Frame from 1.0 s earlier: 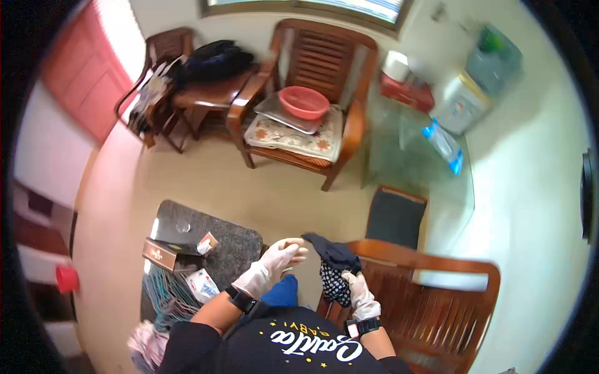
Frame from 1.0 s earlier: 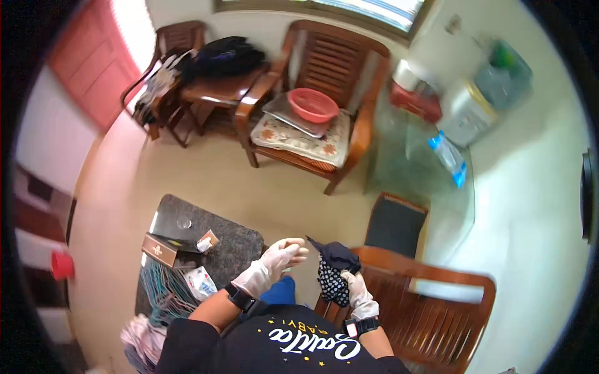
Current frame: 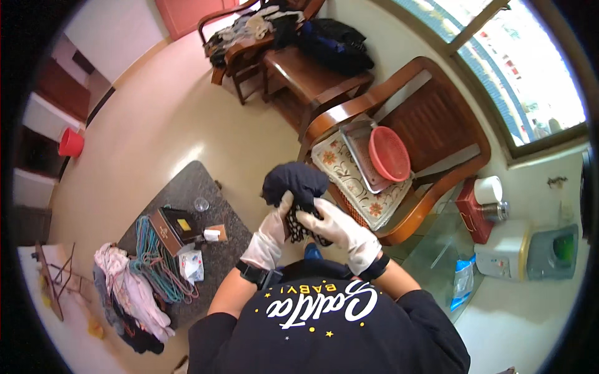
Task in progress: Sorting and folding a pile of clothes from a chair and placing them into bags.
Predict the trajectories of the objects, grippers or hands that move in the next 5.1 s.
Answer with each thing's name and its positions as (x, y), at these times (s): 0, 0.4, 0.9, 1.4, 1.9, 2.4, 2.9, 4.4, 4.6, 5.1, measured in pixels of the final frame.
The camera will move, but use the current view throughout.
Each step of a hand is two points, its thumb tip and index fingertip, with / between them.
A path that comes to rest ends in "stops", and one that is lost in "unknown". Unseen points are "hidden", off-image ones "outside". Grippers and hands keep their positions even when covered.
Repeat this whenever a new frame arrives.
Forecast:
dark polka-dot garment with black lining: (296, 194) (270, 165) (257, 98) (215, 65) (219, 47) (233, 30) (247, 5) (231, 8) (231, 13) (223, 4)
left hand: (289, 193)/(308, 193) (270, 175)/(277, 165) (245, 86)/(262, 90) (207, 61)/(218, 56) (204, 49)/(214, 45) (220, 26)/(228, 36) (205, 10)/(215, 7) outside outside outside/(226, 1)
right hand: (304, 217)/(302, 209) (297, 162)/(294, 145) (270, 76)/(268, 82) (236, 56)/(243, 58) (233, 33)/(231, 38) (235, 28)/(239, 33) outside (234, 4)/(238, 8) (238, 11)/(245, 11) (225, 7)/(227, 1)

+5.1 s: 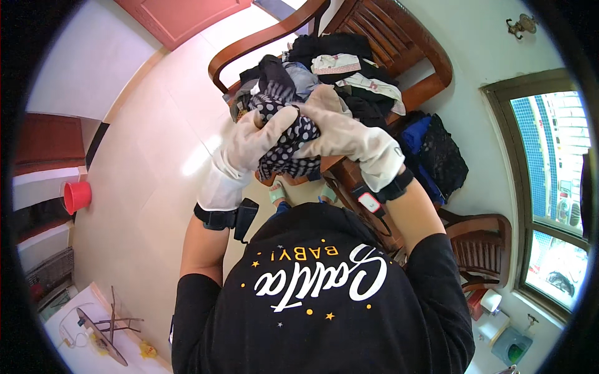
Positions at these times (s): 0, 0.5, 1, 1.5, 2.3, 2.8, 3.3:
dark polka-dot garment with black lining: (285, 136) (298, 96) (225, 150) (288, 141) (444, 155) (431, 111) (347, 133)
left hand: (283, 115)/(286, 107) (220, 128)/(231, 121) (235, 146)/(251, 135) (251, 133)/(275, 126) (271, 118)/(284, 117) (314, 112)/(332, 112) (300, 118)/(315, 116)
right hand: (297, 159)/(286, 108) (310, 83)/(314, 66) (229, 155)/(228, 146) (310, 135)/(298, 136) (456, 175)/(452, 168) (447, 132)/(437, 119) (377, 138)/(358, 134)

